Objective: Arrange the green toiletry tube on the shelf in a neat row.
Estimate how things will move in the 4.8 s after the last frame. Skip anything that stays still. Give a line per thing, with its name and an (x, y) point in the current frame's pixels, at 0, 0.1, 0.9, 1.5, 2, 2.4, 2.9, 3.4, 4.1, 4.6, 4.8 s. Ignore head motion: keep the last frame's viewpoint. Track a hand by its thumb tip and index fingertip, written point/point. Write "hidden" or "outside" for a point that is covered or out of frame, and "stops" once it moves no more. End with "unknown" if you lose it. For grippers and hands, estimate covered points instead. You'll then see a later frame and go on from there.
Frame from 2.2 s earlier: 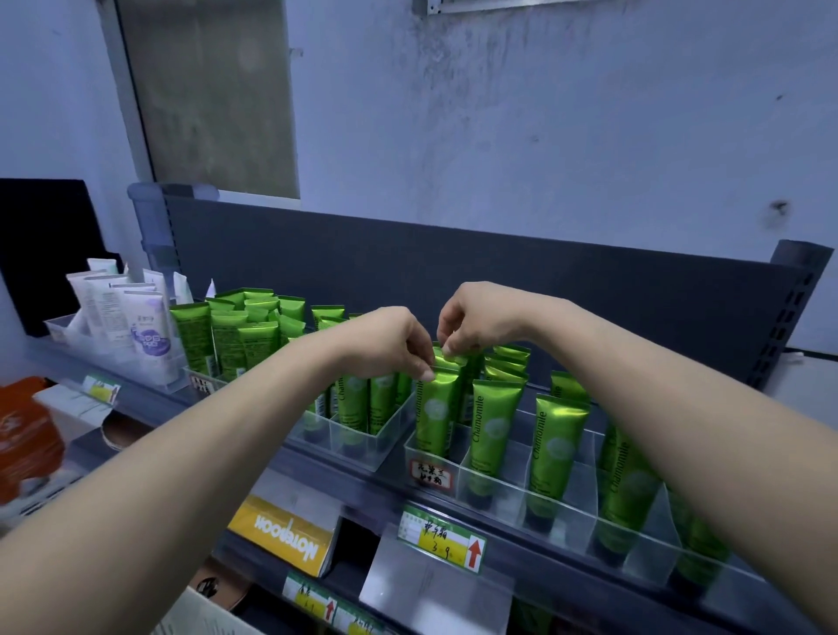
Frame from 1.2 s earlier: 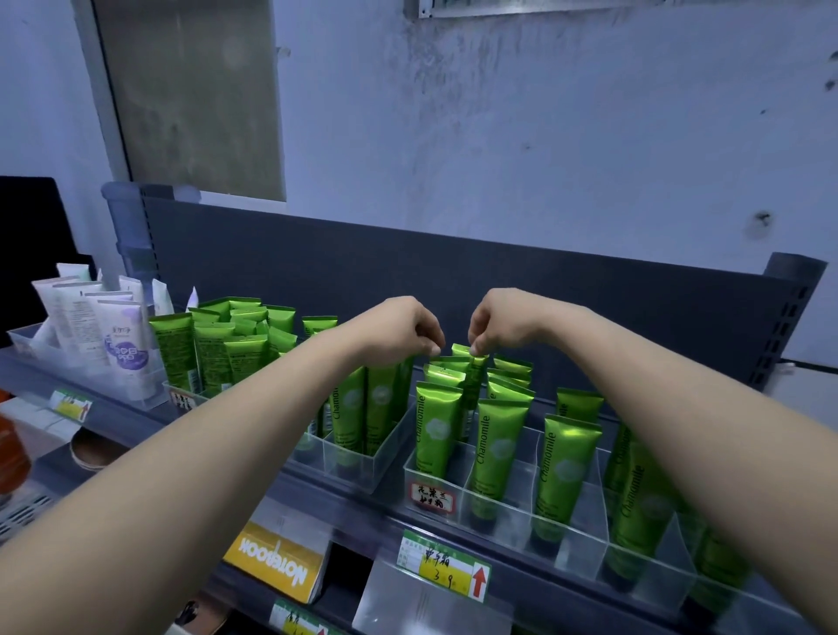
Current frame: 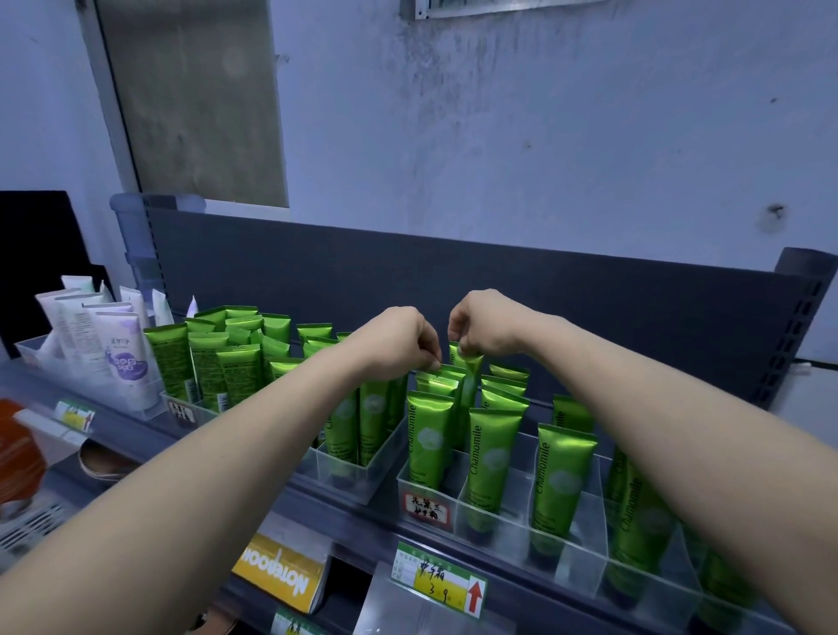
green hand cream tube: (373, 416) (373, 416) (373, 416) (375, 405) (372, 402) (358, 408) (357, 387) stops
green hand cream tube: hidden hidden hidden hidden hidden hidden (372, 381) (389, 375) (394, 359) (384, 363) (384, 363)
left hand: (436, 364)/(439, 363) (435, 364)/(439, 363) (422, 347)/(435, 349) (349, 373)/(342, 370) (352, 384)/(352, 379) (331, 375)/(340, 370) (335, 358)/(345, 356) (354, 332)/(364, 330) (374, 337)/(373, 335) (362, 348)/(366, 344) (359, 345)/(365, 344)
right hand: (463, 350)/(452, 343) (454, 350)/(445, 343) (444, 322)/(442, 330) (364, 356)/(364, 351) (359, 362)/(361, 359) (351, 360)/(355, 356) (355, 327)/(359, 336) (386, 348)/(391, 342) (396, 316)/(394, 324) (379, 333)/(381, 341) (373, 326)/(381, 337)

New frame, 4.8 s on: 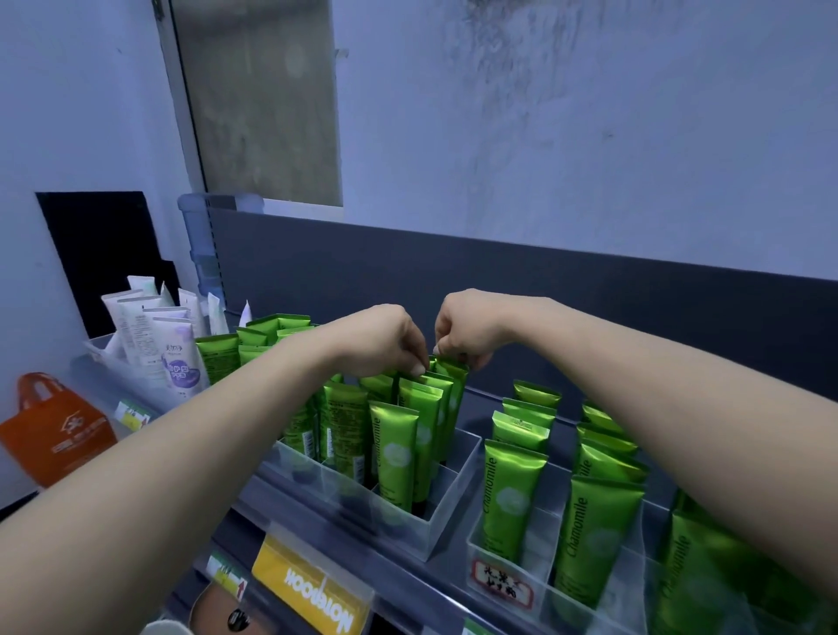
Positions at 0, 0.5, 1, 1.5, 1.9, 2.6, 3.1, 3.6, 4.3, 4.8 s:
green hand cream tube: (348, 436) (348, 436) (345, 432) (338, 428) (333, 428) (342, 435) stops
green hand cream tube: hidden (373, 395) (372, 412) (368, 419) (365, 423) (368, 405) stops
left hand: (422, 370)/(428, 368) (388, 343)/(379, 351) (346, 382)/(350, 383) (321, 380)/(333, 380) (311, 382)/(324, 381) (321, 391)/(335, 385) (347, 349)/(355, 357) (375, 357)/(386, 357) (376, 355)/(382, 354) (365, 343)/(380, 344)
right hand: (437, 347)/(446, 359) (402, 329)/(407, 335) (358, 361)/(369, 363) (357, 371)/(359, 370) (359, 379)/(364, 376) (344, 341)/(346, 346) (393, 325)/(395, 326) (410, 343)/(405, 342) (406, 341)/(406, 347) (391, 336)/(398, 341)

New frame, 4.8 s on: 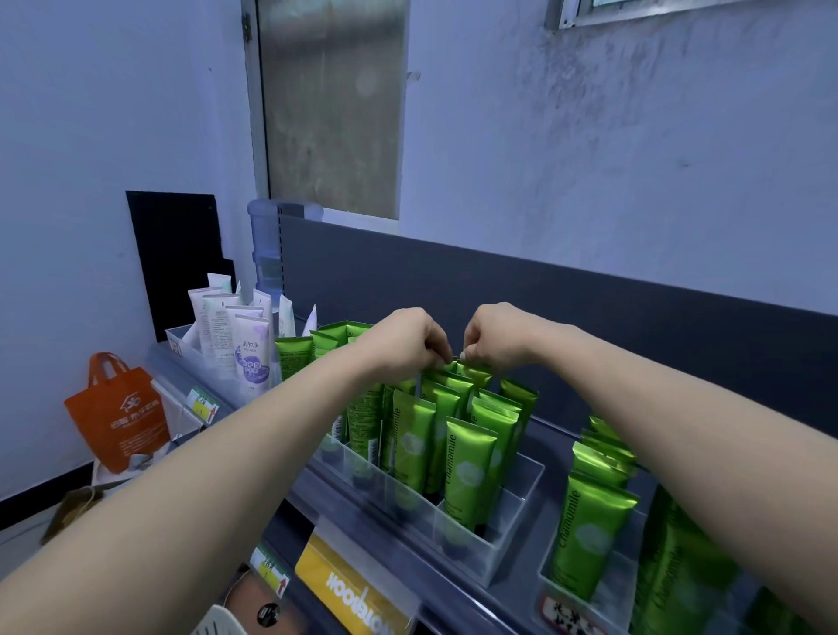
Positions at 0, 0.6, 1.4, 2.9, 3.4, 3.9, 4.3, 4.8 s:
left hand: (437, 359)/(450, 361) (388, 365)/(367, 385) (351, 377)/(371, 370) (369, 345)/(379, 346) (354, 358)/(368, 357) (377, 340)/(392, 344) (357, 339)/(371, 345) (391, 325)/(403, 331)
right hand: (461, 353)/(466, 360) (389, 365)/(394, 361) (378, 361)/(393, 374) (434, 332)/(429, 337) (427, 317)/(417, 327) (452, 324)/(445, 332) (445, 323)/(439, 329) (446, 341)/(449, 339)

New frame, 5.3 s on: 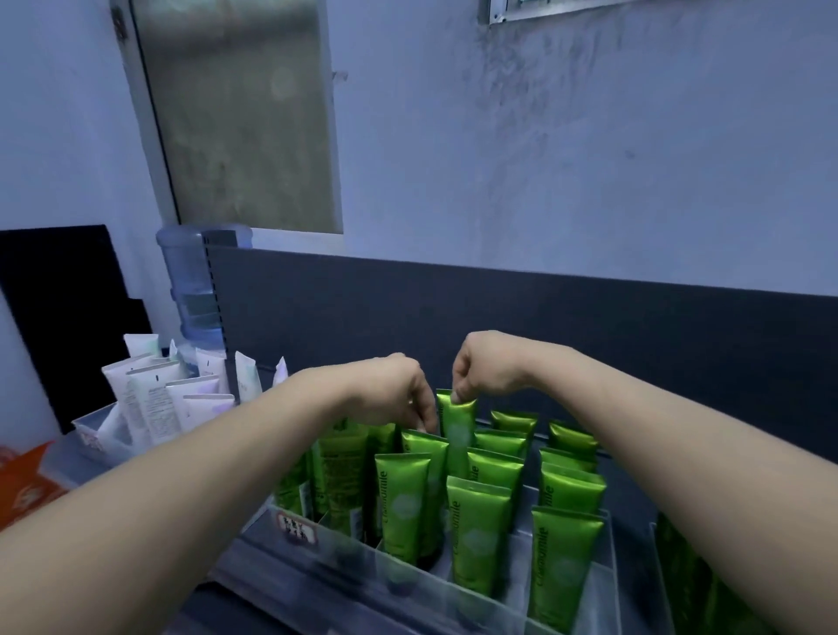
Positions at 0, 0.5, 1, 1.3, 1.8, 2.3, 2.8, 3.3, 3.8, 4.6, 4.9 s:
green hand cream tube: hidden hidden (428, 401) (438, 417) (422, 428) (436, 421) (440, 420) (432, 424) (432, 424) hidden hidden
green hand cream tube: (456, 429) (460, 428) (463, 404) (465, 409) (463, 427) (468, 429) (462, 415) (446, 407) (440, 407) hidden hidden
left hand: (424, 428)/(436, 431) (401, 418)/(417, 426) (431, 390)/(433, 387) (436, 402)/(444, 391) (442, 405)/(438, 420) (430, 404)/(437, 402) (435, 404)/(443, 398) (422, 416)/(431, 409) (404, 382)/(423, 384) (356, 436)/(336, 454) (306, 434)/(330, 432)
right hand: (450, 398)/(456, 397) (455, 398)/(458, 401) (472, 359)/(465, 371) (463, 360)/(459, 360) (473, 368)/(472, 388) (461, 397)/(488, 400) (441, 385)/(448, 387) (440, 401)/(441, 398) (436, 392)/(443, 392) (377, 426)/(379, 414) (378, 425)/(378, 412)

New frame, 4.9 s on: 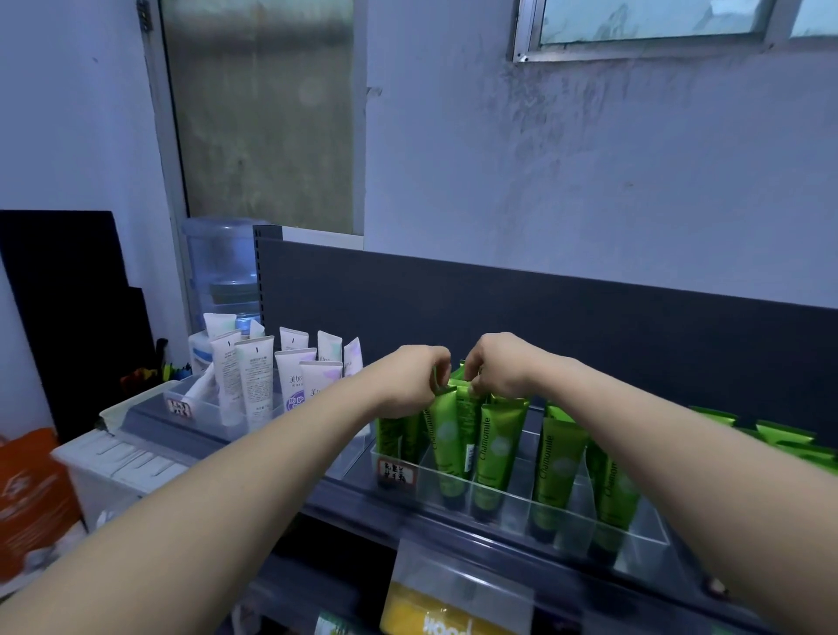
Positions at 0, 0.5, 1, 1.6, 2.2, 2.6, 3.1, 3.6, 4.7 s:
green hand cream tube: (466, 423) (463, 428) (456, 425) (466, 422) (452, 397) stops
green hand cream tube: hidden hidden hidden hidden (478, 395) (477, 394) (479, 384) (475, 377) (474, 385)
left hand: (423, 390)/(444, 388) (415, 388)/(438, 391) (425, 397)/(437, 390) (432, 392)/(439, 389) (431, 372)/(438, 375) (452, 355)/(455, 357) (454, 357)/(455, 361) (456, 364)/(458, 366) (453, 370)/(466, 366)
right hand: (469, 388)/(463, 379) (454, 379)/(462, 384) (458, 376)/(442, 380) (461, 389)/(458, 383) (449, 349)/(452, 359) (474, 358)/(473, 355) (479, 352)/(476, 356) (477, 351)/(470, 355) (470, 361)/(466, 364)

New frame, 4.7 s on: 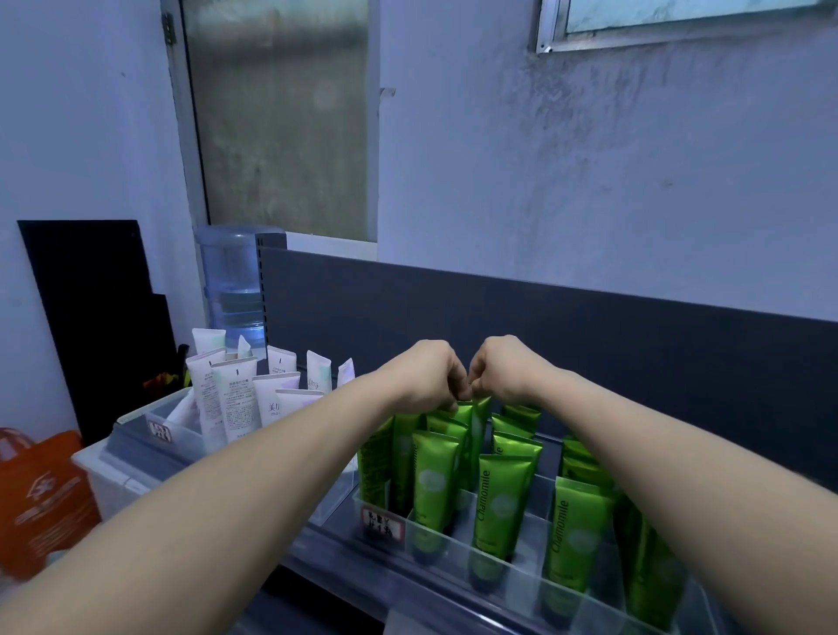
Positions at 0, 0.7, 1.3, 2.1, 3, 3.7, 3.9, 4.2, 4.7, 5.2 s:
green hand cream tube: (478, 419) (472, 404) stops
green hand cream tube: (405, 458) (405, 458) (405, 458) (406, 454) (401, 426) stops
left hand: (452, 404)/(468, 398) (445, 402)/(457, 397) (399, 399)/(386, 403) (378, 415)/(382, 414) (377, 415)/(383, 416) (402, 385)/(402, 386) (392, 381)/(402, 376) (377, 375)/(403, 388) (408, 390)/(414, 386) (407, 387)/(412, 393)
right hand: (474, 390)/(469, 395) (465, 398)/(464, 391) (416, 380)/(414, 382) (404, 408)/(400, 409) (405, 367)/(410, 377) (436, 383)/(435, 384) (448, 364)/(444, 371) (445, 368)/(442, 375) (435, 373)/(429, 378) (425, 376)/(421, 380)

